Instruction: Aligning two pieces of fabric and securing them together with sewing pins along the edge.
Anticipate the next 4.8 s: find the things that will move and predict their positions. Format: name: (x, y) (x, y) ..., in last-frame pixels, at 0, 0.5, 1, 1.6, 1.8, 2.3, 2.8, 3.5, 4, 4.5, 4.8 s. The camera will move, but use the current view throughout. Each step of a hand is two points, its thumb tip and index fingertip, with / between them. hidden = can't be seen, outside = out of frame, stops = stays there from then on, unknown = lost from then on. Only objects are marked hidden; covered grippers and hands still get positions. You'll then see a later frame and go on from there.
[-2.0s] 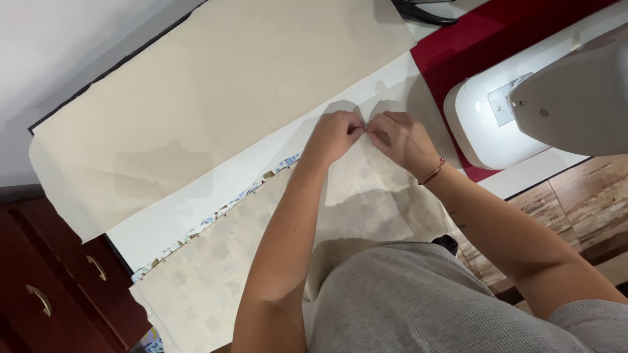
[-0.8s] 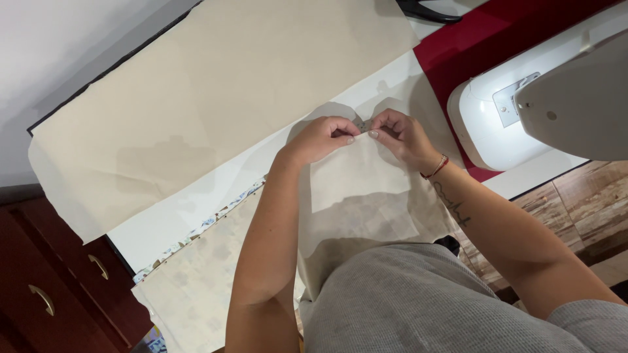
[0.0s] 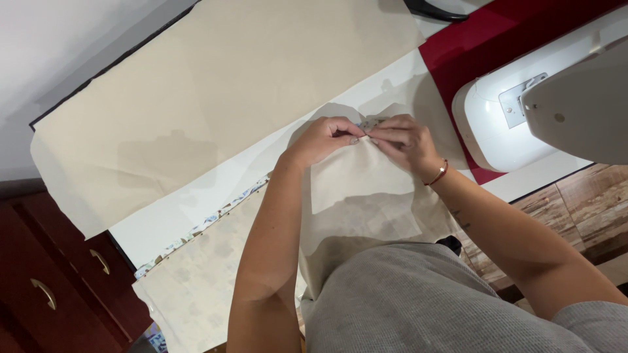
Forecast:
cream fabric piece with pins: (309, 216) (306, 218) (268, 233) (273, 232) (277, 229) (280, 234) (285, 240) (271, 260) (261, 260) (268, 248) (265, 260)
left hand: (357, 142)/(363, 137) (334, 136)/(343, 128) (339, 140)/(338, 138) (337, 161)/(338, 144) (340, 165)/(333, 142) (356, 164)/(339, 141) (312, 230)/(299, 207) (165, 340)/(142, 333) (131, 351)/outside (124, 317)/(130, 316) (124, 332)/(95, 339)
right hand: (372, 138)/(367, 131) (386, 124)/(375, 118) (347, 135)/(349, 134) (354, 147)/(347, 141) (354, 150)/(341, 140) (354, 152)/(346, 137) (360, 197)/(347, 178) (360, 202)/(335, 183) (366, 198)/(361, 176) (365, 217)/(365, 180) (360, 232)/(363, 188)

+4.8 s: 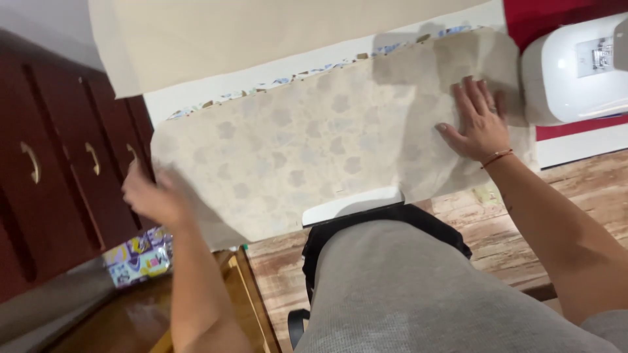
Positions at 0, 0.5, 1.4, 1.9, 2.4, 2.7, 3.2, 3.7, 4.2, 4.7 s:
left hand: (159, 172)/(135, 161) (244, 168)/(224, 147) (227, 170)/(217, 161) (229, 172)/(228, 166) (227, 173)/(213, 160) (228, 173)/(221, 163) (228, 173)/(229, 168) stops
right hand: (439, 128)/(454, 87) (444, 131)/(451, 92) (461, 121)/(466, 106) (462, 124)/(461, 111) (466, 125)/(467, 109) (464, 127)/(466, 110) (465, 126)/(461, 113) stops

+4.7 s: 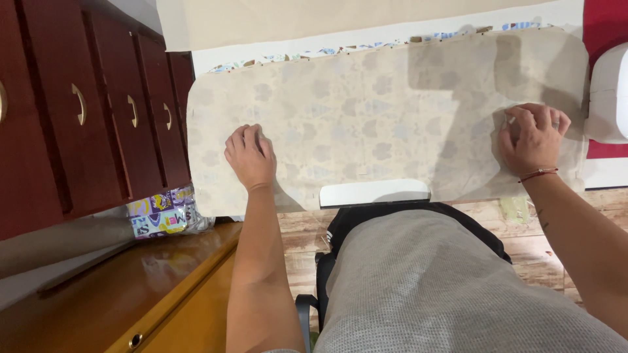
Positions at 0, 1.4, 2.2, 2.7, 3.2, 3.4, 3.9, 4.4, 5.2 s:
right hand: (510, 126)/(509, 113) (511, 126)/(508, 112) (509, 88)/(508, 78) (451, 61)/(453, 40) (448, 61)/(449, 34) (447, 61)/(448, 37) stops

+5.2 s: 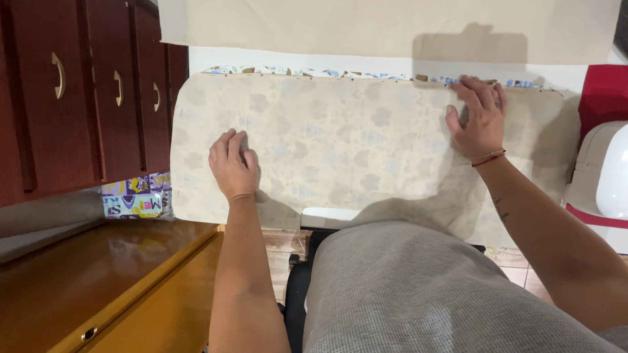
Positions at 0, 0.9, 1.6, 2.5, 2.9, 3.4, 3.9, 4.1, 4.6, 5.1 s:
cream fabric piece with pins: (365, 147) (367, 153) (367, 181) (360, 180) (367, 176) (368, 177) (364, 172) (366, 149) (367, 150) (360, 143)
left hand: (242, 150)/(243, 137) (240, 149)/(240, 144) (238, 148)/(206, 134) (202, 160)/(161, 152) (228, 183)/(223, 179) (238, 181)/(225, 169) (223, 154)/(213, 135) (222, 138)/(212, 118) (227, 124)/(209, 108) (221, 122)/(211, 108)
right hand: (448, 107)/(452, 86) (446, 131)/(444, 127) (439, 218)/(435, 216) (423, 221)/(425, 215) (429, 215)/(428, 213) (444, 213)/(446, 212) (498, 141)/(499, 154) (518, 89)/(508, 82) (548, 92)/(543, 93) (534, 85)/(532, 74)

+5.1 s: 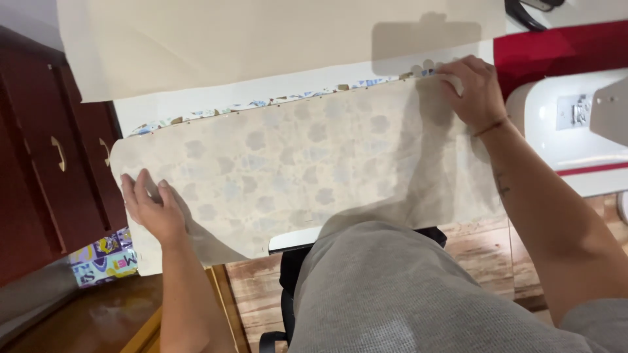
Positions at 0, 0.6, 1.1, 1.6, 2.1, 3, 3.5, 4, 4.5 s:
left hand: (157, 182)/(143, 171) (156, 182)/(143, 173) (418, 110)/(423, 80) (419, 113)/(415, 79) (421, 117)/(414, 79) (379, 159)/(375, 126) (231, 203)/(207, 181) (217, 209)/(197, 185) (197, 212)/(174, 187)
right hand: (444, 77)/(438, 67) (422, 83)/(420, 84) (430, 96)/(419, 85) (433, 92)/(426, 76) (431, 92)/(426, 74) (407, 145)/(414, 115) (397, 155)/(409, 114) (353, 200)/(348, 169) (423, 187)/(436, 151)

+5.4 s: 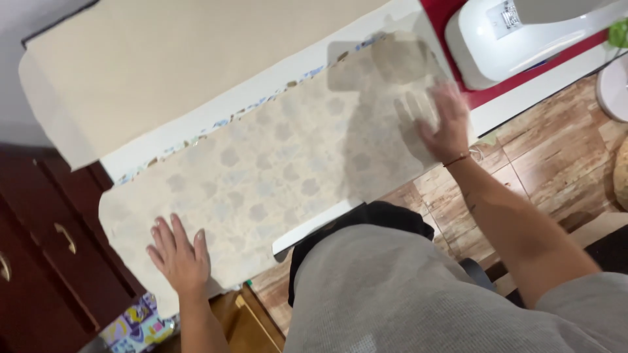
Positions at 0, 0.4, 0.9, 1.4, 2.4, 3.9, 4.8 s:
white sewing machine: (530, 29) (525, 21) (530, 17) (496, 21) (388, 128) stops
red mat: (442, 15) (442, 15) (442, 5) outside (436, 94) stops
left hand: (200, 234)/(173, 216) (198, 236)/(172, 219) (197, 236)/(172, 219) (198, 238)/(170, 222) (181, 238)/(157, 225) (155, 248)/(142, 242) (161, 248)/(160, 242)
right hand: (421, 116)/(427, 89) (463, 69)/(522, 46) (469, 56)/(531, 31) (487, 50)/(532, 28) (371, 118)/(372, 84) (394, 108)/(390, 90) (396, 110)/(389, 96)

